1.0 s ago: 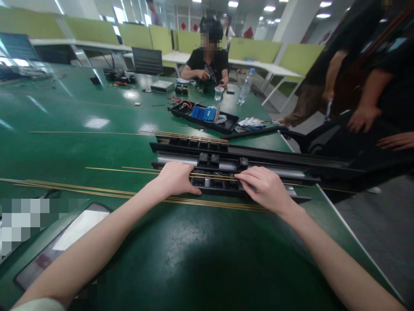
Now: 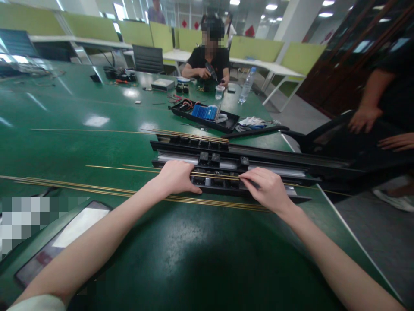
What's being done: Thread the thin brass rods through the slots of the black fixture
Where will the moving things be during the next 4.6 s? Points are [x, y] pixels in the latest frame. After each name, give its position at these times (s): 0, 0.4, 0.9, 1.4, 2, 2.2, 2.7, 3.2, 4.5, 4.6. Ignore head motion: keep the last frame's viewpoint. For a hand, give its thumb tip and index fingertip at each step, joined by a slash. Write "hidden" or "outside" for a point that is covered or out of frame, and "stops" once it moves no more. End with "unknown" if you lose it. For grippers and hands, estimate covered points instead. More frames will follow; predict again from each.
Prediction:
right hand: [244, 180]/[239, 179] [245, 180]/[239, 179] [244, 180]/[239, 179] [245, 180]/[240, 179] [245, 180]/[241, 179] [246, 179]/[242, 179] [247, 179]/[242, 179] [248, 180]/[243, 179] [262, 181]/[262, 184] [262, 181]/[265, 186]

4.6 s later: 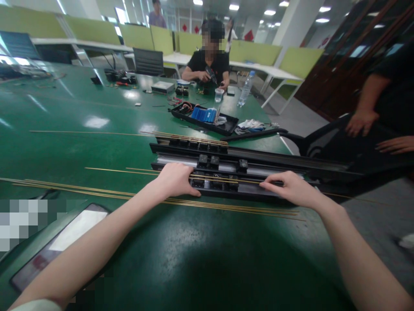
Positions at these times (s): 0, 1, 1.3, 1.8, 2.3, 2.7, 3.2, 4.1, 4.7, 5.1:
right hand: [261, 184]/[263, 189] [276, 187]/[281, 194] [281, 186]/[289, 198] [292, 185]/[297, 198] [284, 181]/[283, 187] [240, 181]/[239, 183] [241, 181]/[238, 183] [242, 181]/[238, 183] [242, 181]/[239, 183] [244, 181]/[243, 186]

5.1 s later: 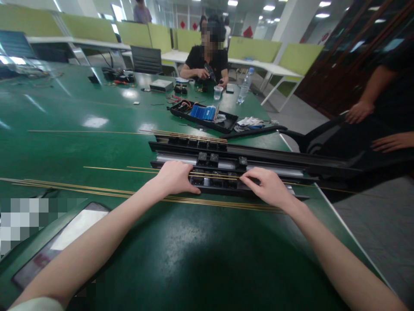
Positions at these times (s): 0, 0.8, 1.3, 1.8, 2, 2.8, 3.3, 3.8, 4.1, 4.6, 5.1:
right hand: [243, 178]/[242, 183] [252, 180]/[255, 186] [258, 180]/[260, 187] [267, 181]/[266, 186] [270, 182]/[268, 186] [276, 182]/[276, 186] [246, 175]/[243, 178] [239, 176]/[238, 183] stops

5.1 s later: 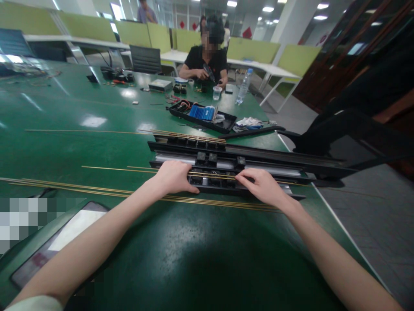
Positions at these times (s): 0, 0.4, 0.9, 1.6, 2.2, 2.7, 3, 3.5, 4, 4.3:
right hand: [237, 176]/[237, 182] [239, 177]/[239, 183] [245, 178]/[246, 185] [251, 179]/[253, 186] [253, 179]/[255, 187] [256, 180]/[258, 187] [261, 180]/[263, 188] [265, 182]/[266, 189] [274, 180]/[272, 186] [268, 172]/[266, 173]

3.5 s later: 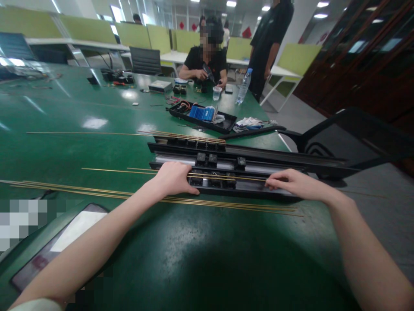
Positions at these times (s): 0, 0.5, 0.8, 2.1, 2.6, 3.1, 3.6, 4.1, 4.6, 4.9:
right hand: [266, 183]/[267, 190] [275, 181]/[273, 187] [269, 173]/[267, 174] [237, 176]/[237, 182] [237, 177]/[237, 182] [237, 177]/[236, 181] [237, 177]/[236, 181] [238, 177]/[238, 181] [242, 178]/[241, 181] [246, 178]/[244, 181]

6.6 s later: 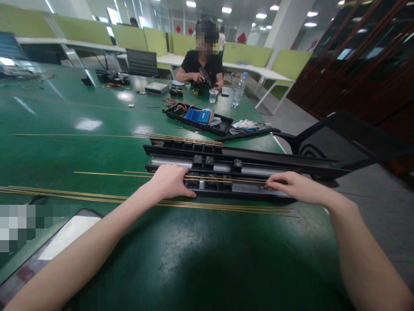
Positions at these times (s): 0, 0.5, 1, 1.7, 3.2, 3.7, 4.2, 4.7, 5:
right hand: [267, 184]/[266, 190] [272, 185]/[271, 190] [278, 186]/[277, 190] [247, 180]/[241, 176] [236, 180]/[234, 183] [237, 180]/[235, 183] [239, 181]/[237, 183] [244, 182]/[241, 184] [247, 182]/[245, 184]

